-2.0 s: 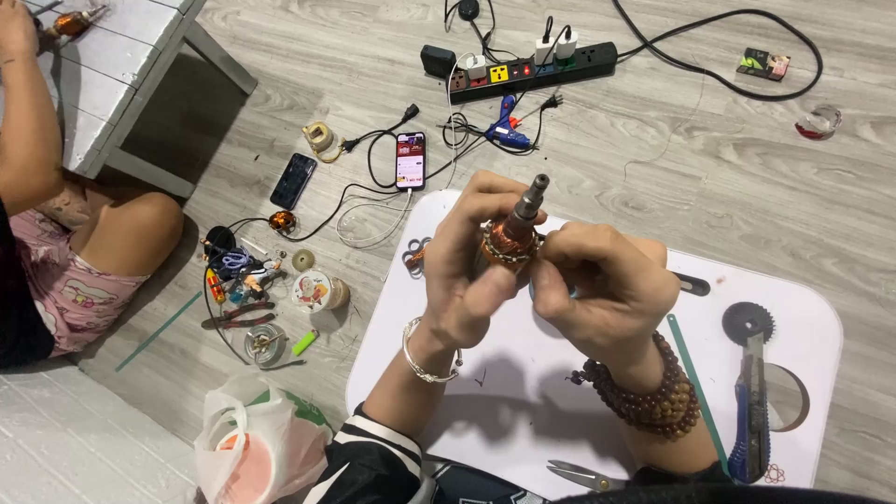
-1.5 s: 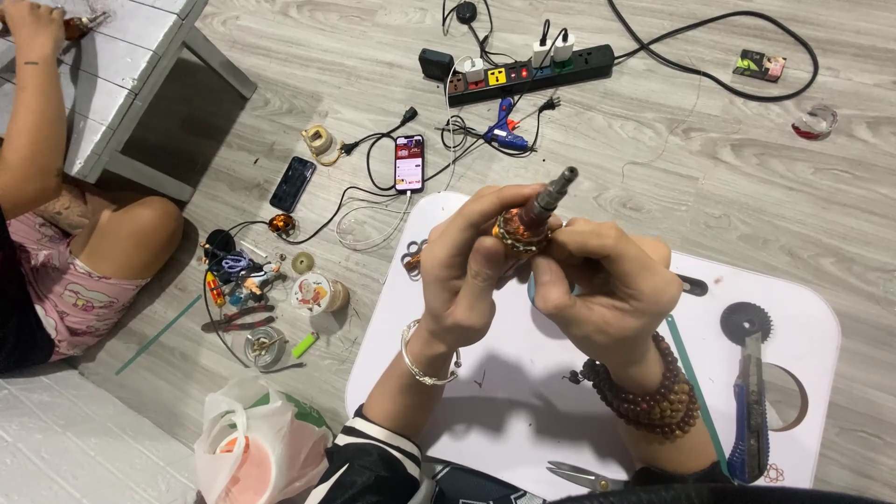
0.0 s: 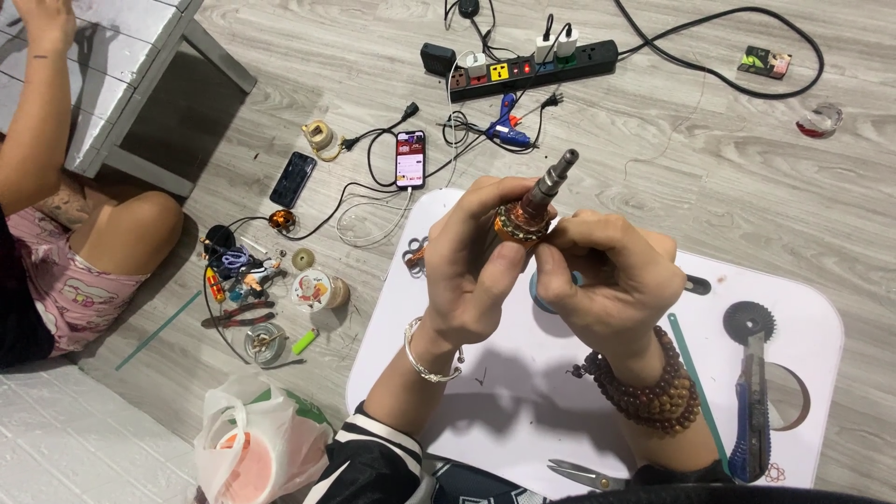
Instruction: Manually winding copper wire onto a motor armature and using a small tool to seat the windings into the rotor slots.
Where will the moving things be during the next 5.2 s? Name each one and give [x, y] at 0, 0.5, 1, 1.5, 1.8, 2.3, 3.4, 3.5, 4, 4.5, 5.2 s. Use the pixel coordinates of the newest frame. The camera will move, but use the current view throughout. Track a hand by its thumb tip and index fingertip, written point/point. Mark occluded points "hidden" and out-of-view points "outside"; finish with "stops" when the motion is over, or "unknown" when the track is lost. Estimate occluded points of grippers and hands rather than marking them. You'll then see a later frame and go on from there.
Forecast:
left hand: [517, 240]/[532, 178] [529, 237]/[537, 177] [514, 257]/[538, 189] [493, 225]/[532, 175] [506, 249]/[531, 178] [507, 250]/[533, 185] [503, 243]/[533, 181] [516, 247]/[531, 182] [495, 229]/[540, 176] [504, 257]/[530, 192] [517, 270]/[545, 193]

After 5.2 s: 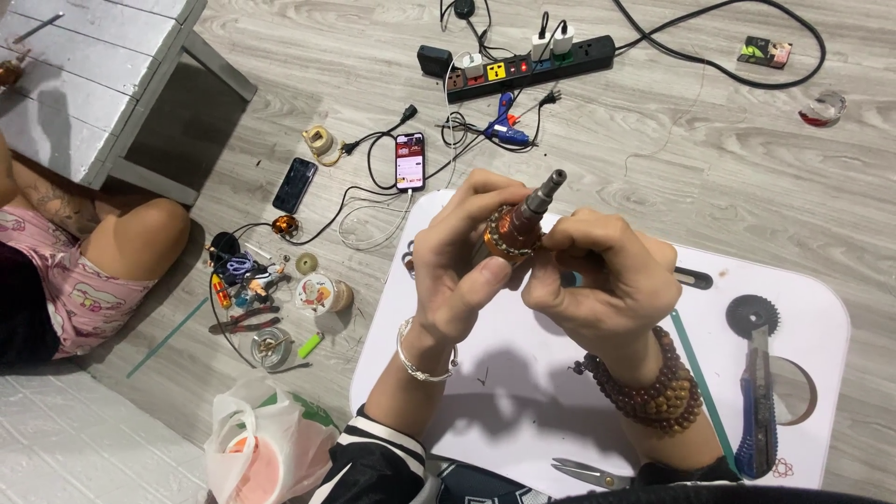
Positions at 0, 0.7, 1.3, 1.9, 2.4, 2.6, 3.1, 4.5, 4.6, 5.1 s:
copper-wound motor armature: [514, 231] [510, 232] [510, 235] [518, 230] [523, 228] [526, 227] [524, 225] [518, 215] stops
left hand: [510, 271]/[537, 193] [506, 261]/[526, 185] [506, 267]/[526, 198] [507, 259]/[532, 183] [518, 260]/[541, 185] [518, 255]/[537, 178] [497, 242]/[527, 185] [509, 242]/[528, 179] [508, 251]/[526, 184] [530, 251]/[533, 188]
right hand: [524, 239]/[548, 249] [526, 243]/[543, 251] [523, 248]/[540, 257] [531, 241]/[550, 250] [537, 244]/[557, 250] [544, 241]/[559, 251] [537, 239]/[559, 248] [534, 224]/[546, 231] [537, 226]/[546, 231] [532, 229]/[541, 238]

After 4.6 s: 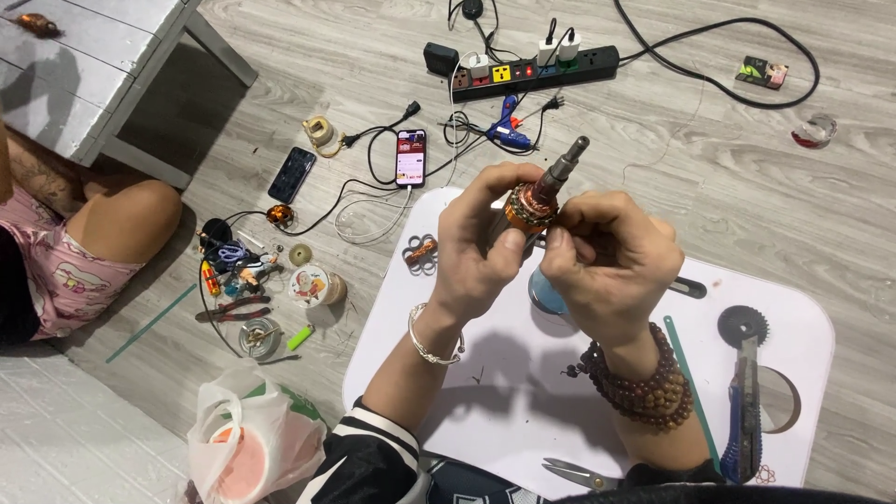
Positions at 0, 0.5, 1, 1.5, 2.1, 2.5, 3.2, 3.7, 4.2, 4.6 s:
copper-wound motor armature: [532, 207] [526, 209] [534, 198] [527, 189] [521, 201] [524, 204] [513, 215] [510, 217] [510, 216] [503, 225]
left hand: [517, 243]/[540, 179] [538, 244]/[545, 183] [523, 220]/[548, 167] [505, 197]/[539, 151] [509, 223]/[536, 166] [506, 218]/[524, 159] [503, 239]/[526, 184] [503, 242]/[523, 187] [489, 229]/[522, 180] [491, 243]/[521, 180]
right hand: [549, 219]/[557, 224] [544, 221]/[553, 230] [550, 214]/[553, 226] [537, 214]/[536, 219] [533, 222]/[534, 226] [539, 222]/[540, 224] [531, 233]/[533, 233] [525, 238]/[529, 237] stops

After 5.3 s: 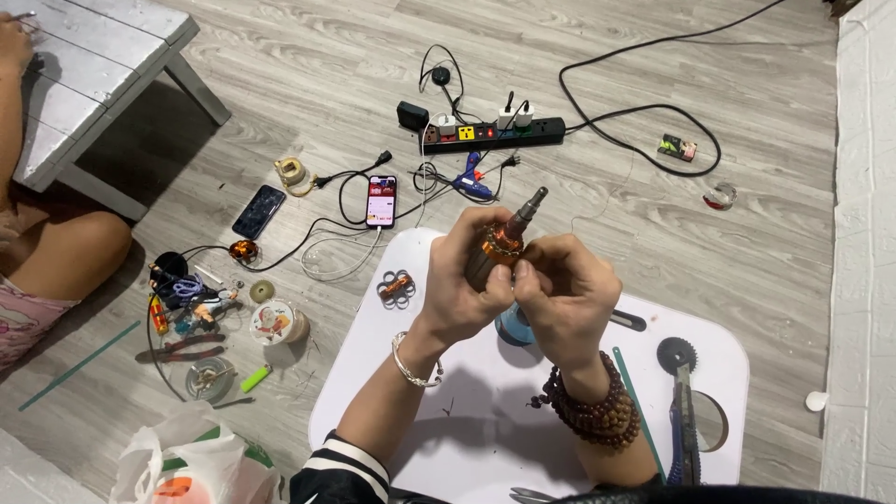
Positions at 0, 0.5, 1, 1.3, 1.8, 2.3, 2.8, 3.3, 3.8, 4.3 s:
left hand: [509, 268]/[516, 219] [497, 259]/[511, 211] [499, 248]/[522, 203] [504, 260]/[520, 207] [507, 268]/[521, 214] [499, 267]/[520, 222] [521, 267]/[533, 219] [502, 249]/[524, 214] [508, 261]/[524, 208] [506, 267]/[527, 222]
right hand: [514, 257]/[512, 262] [513, 260]/[515, 262] [523, 252]/[525, 255] [520, 251]/[523, 257] [522, 256]/[526, 257] [519, 258]/[527, 261] [522, 256]/[529, 260] [528, 253]/[534, 258] [525, 258]/[531, 259] [518, 268]/[530, 267]

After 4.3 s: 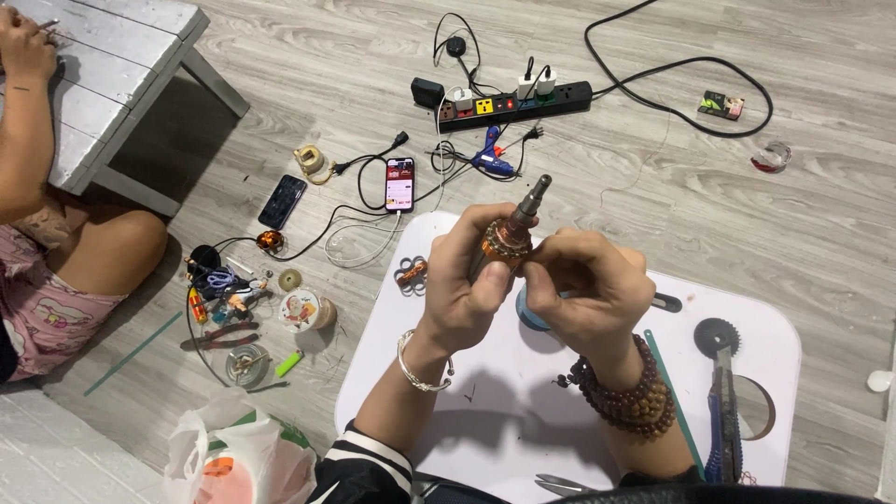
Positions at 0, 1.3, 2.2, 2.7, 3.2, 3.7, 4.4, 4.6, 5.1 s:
right hand: [519, 259]/[532, 258] [520, 259]/[526, 258] [517, 257]/[518, 267] [515, 268]/[512, 275] [520, 268]/[514, 266] [520, 265]/[520, 271] [525, 251]/[529, 261] stops

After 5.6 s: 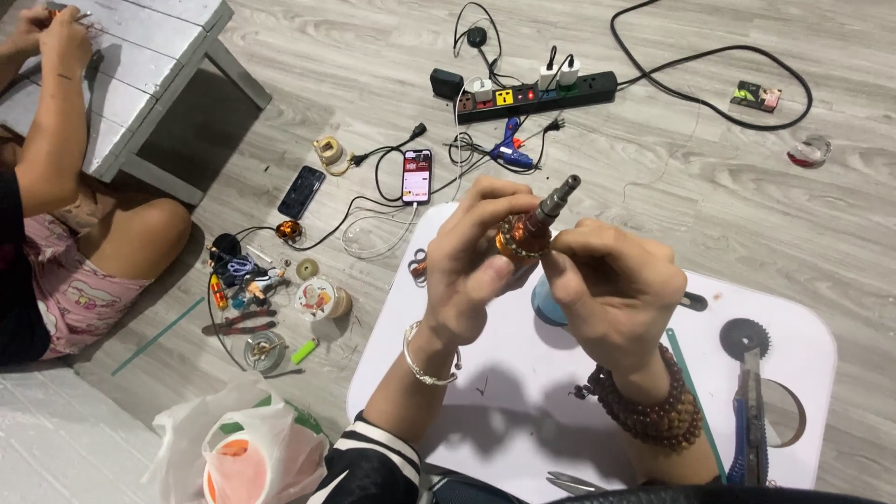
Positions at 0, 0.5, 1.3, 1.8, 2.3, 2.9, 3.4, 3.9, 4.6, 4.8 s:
copper-wound motor armature: [524, 235] [519, 234] [532, 221] [550, 216] [527, 226] [522, 229] [514, 238] [519, 232] [529, 227] [534, 224]
left hand: [508, 265]/[541, 200] [501, 262]/[536, 196] [524, 245]/[544, 180] [525, 234]/[550, 170] [516, 250]/[536, 187] [532, 262]/[538, 198] [509, 253]/[533, 189] [513, 255]/[537, 194] [513, 244]/[536, 173] [506, 237]/[538, 172]
right hand: [542, 258]/[542, 260] [544, 245]/[543, 257] [552, 245]/[552, 243] [580, 223]/[578, 237] [543, 239]/[544, 254] [540, 246]/[544, 257] [535, 254]/[537, 263] [537, 249]/[536, 256] [545, 242]/[544, 254] [547, 243]/[549, 258]

